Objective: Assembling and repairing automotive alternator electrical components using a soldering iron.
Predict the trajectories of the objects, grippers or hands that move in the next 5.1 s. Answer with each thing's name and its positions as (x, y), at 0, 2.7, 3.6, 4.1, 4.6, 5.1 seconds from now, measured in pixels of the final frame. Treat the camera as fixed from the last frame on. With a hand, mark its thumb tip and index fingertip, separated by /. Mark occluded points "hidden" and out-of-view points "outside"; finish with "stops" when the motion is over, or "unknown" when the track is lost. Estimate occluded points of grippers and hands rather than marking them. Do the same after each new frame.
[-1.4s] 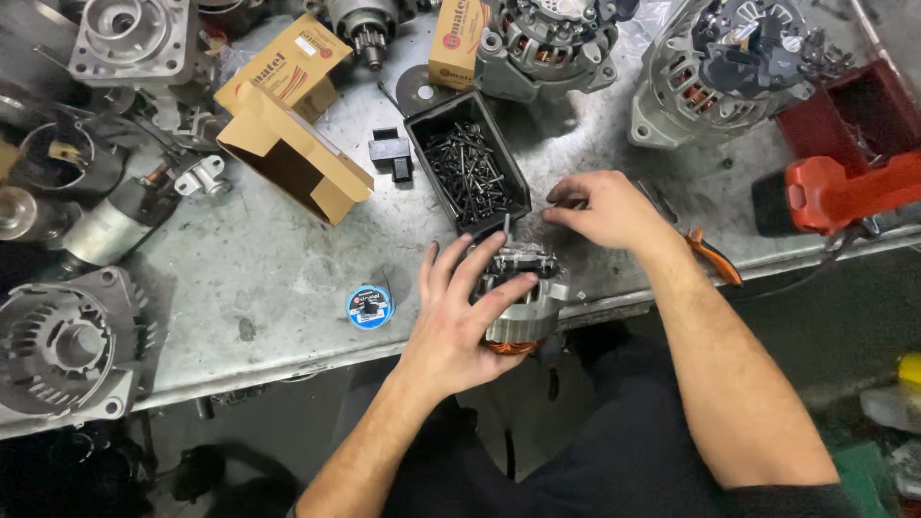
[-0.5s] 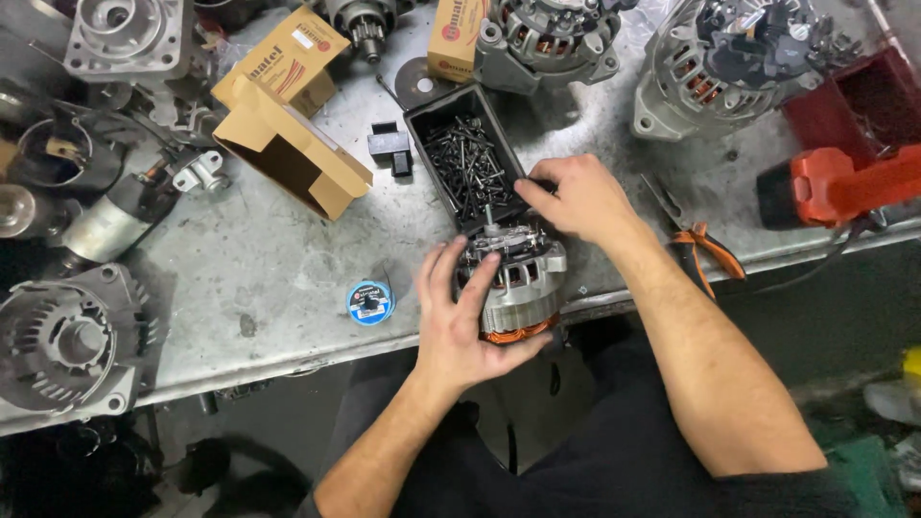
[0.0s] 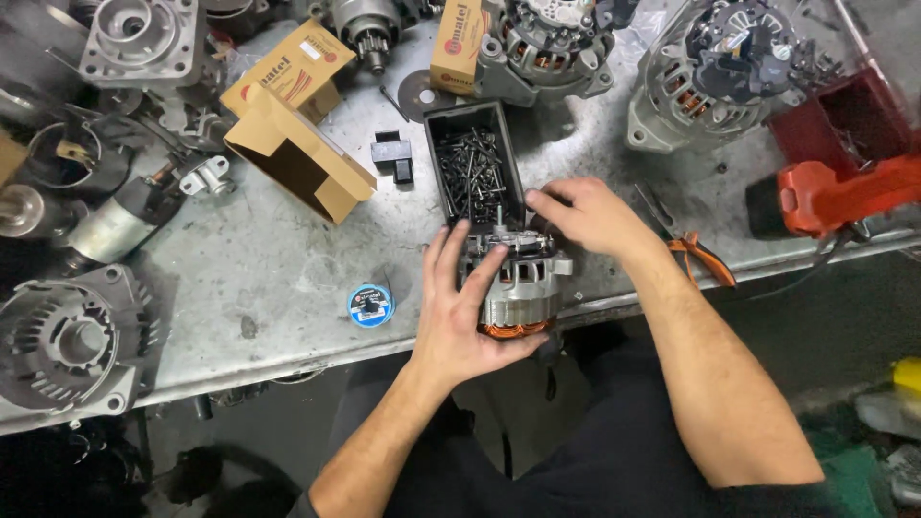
blue spool of solder wire: (370, 305) (370, 305) (370, 305) (397, 309) (411, 378) (475, 490)
left hand: (539, 335)/(502, 247) (395, 353)/(382, 324) (345, 422)/(331, 392) (398, 343)/(384, 289) (390, 389)/(413, 370) (469, 499)/(502, 463)
right hand: (530, 199)/(537, 204) outside outside outside outside/(860, 499) outside/(773, 470)

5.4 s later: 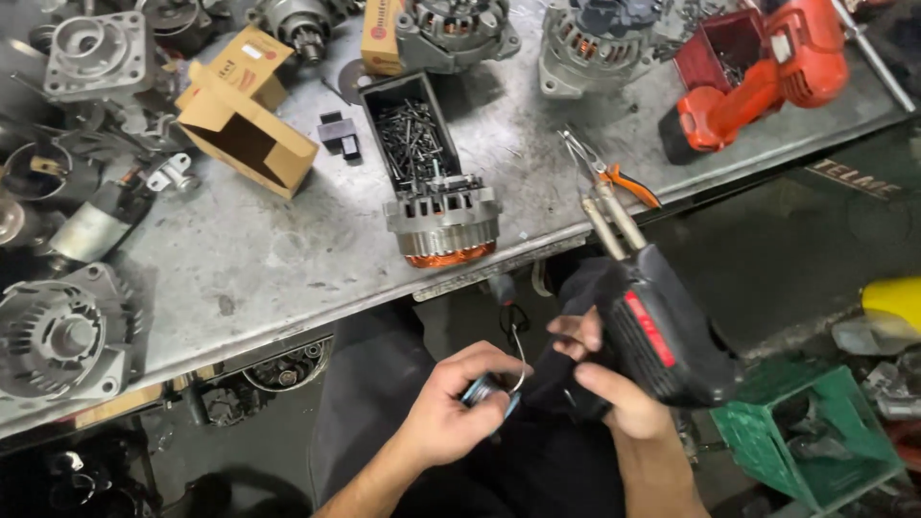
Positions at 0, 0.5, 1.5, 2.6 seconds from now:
blue spool of solder wire: (489, 396) (494, 410) (522, 449) (406, 368)
black soldering gun with red label: (658, 331) (643, 352) (672, 365) (695, 279)
left hand: (501, 399)/(522, 374) (521, 419)/(533, 401) (513, 414)/(530, 431) (365, 335)/(384, 352)
right hand: (585, 375)/(591, 331) (563, 386)/(588, 328) (563, 363)/(603, 334) (673, 323)/(644, 262)

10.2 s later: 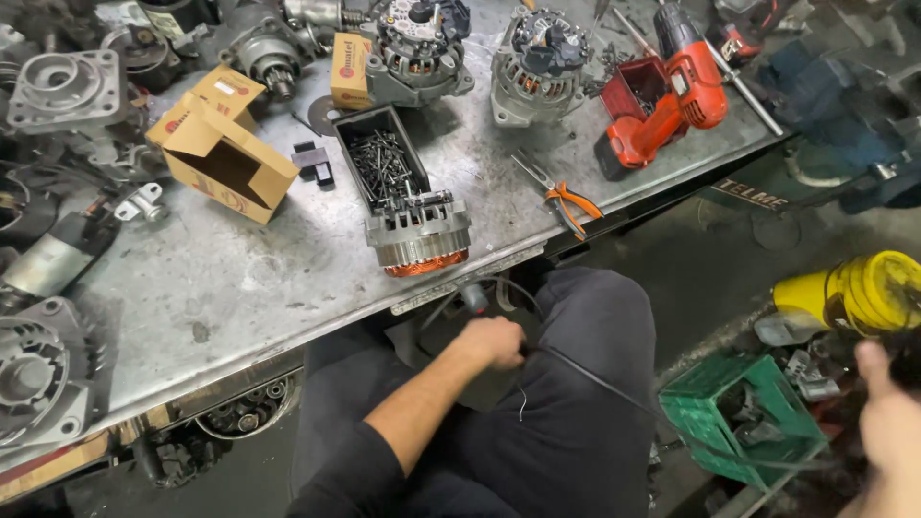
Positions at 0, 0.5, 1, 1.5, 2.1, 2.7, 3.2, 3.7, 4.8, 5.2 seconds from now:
blue spool of solder wire: (444, 366) (408, 348) (405, 381) (443, 361) (272, 237) (487, 376) (424, 349) (362, 323) (314, 205) (326, 199)
black soldering gun with red label: (909, 367) (828, 342) (555, 165) (563, 161) (566, 257) (603, 248) (594, 269) (578, 262) (559, 233) (562, 218)
left hand: (514, 361)/(512, 347) (433, 330)/(425, 324) (446, 382)/(430, 350) (470, 370)/(455, 353) (301, 218)/(293, 220) (511, 387)/(502, 356) (459, 388)/(447, 372) (393, 334)/(381, 316) (328, 196)/(319, 189) (338, 195)/(328, 191)
right hand: (869, 346)/(844, 362) (758, 344)/(824, 326) (516, 190)/(635, 137) (486, 195)/(572, 147) (543, 307)/(525, 254) (592, 290)/(556, 232) (569, 309)/(549, 260) (554, 309)/(536, 256) (551, 286)/(521, 239) (556, 272)/(531, 235)

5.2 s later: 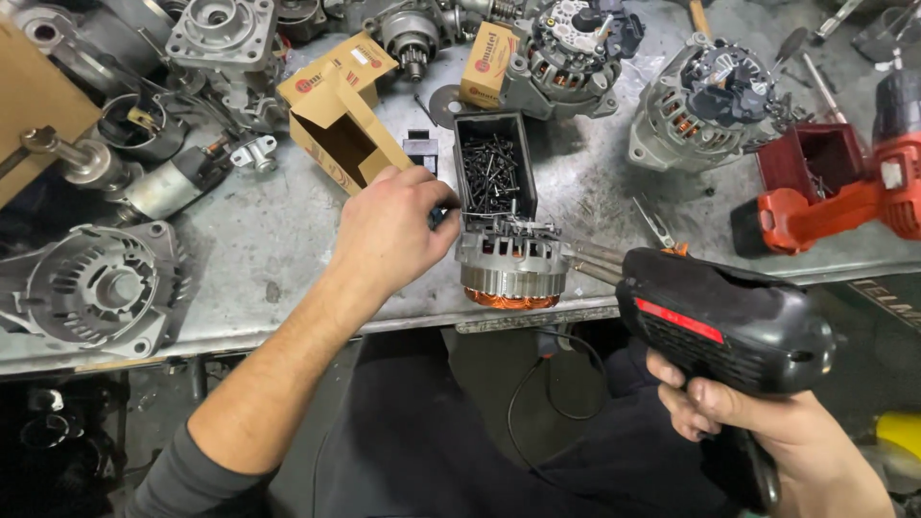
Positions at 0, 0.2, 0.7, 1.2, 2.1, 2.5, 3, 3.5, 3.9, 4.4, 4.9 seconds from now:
black soldering gun with red label: (719, 325) (725, 317) (723, 311) (722, 312) (726, 315) (725, 311) (726, 310) (722, 309) (719, 307) (726, 305) (718, 304)
right hand: (694, 393)/(666, 326) (694, 381)/(672, 326) (696, 379)/(666, 325) (690, 381)/(666, 329) (693, 382)/(669, 339) (695, 380)/(669, 339) (696, 380)/(673, 345) (691, 379)/(665, 336) (686, 379)/(662, 331) (694, 373)/(671, 344) (685, 377)/(662, 331)

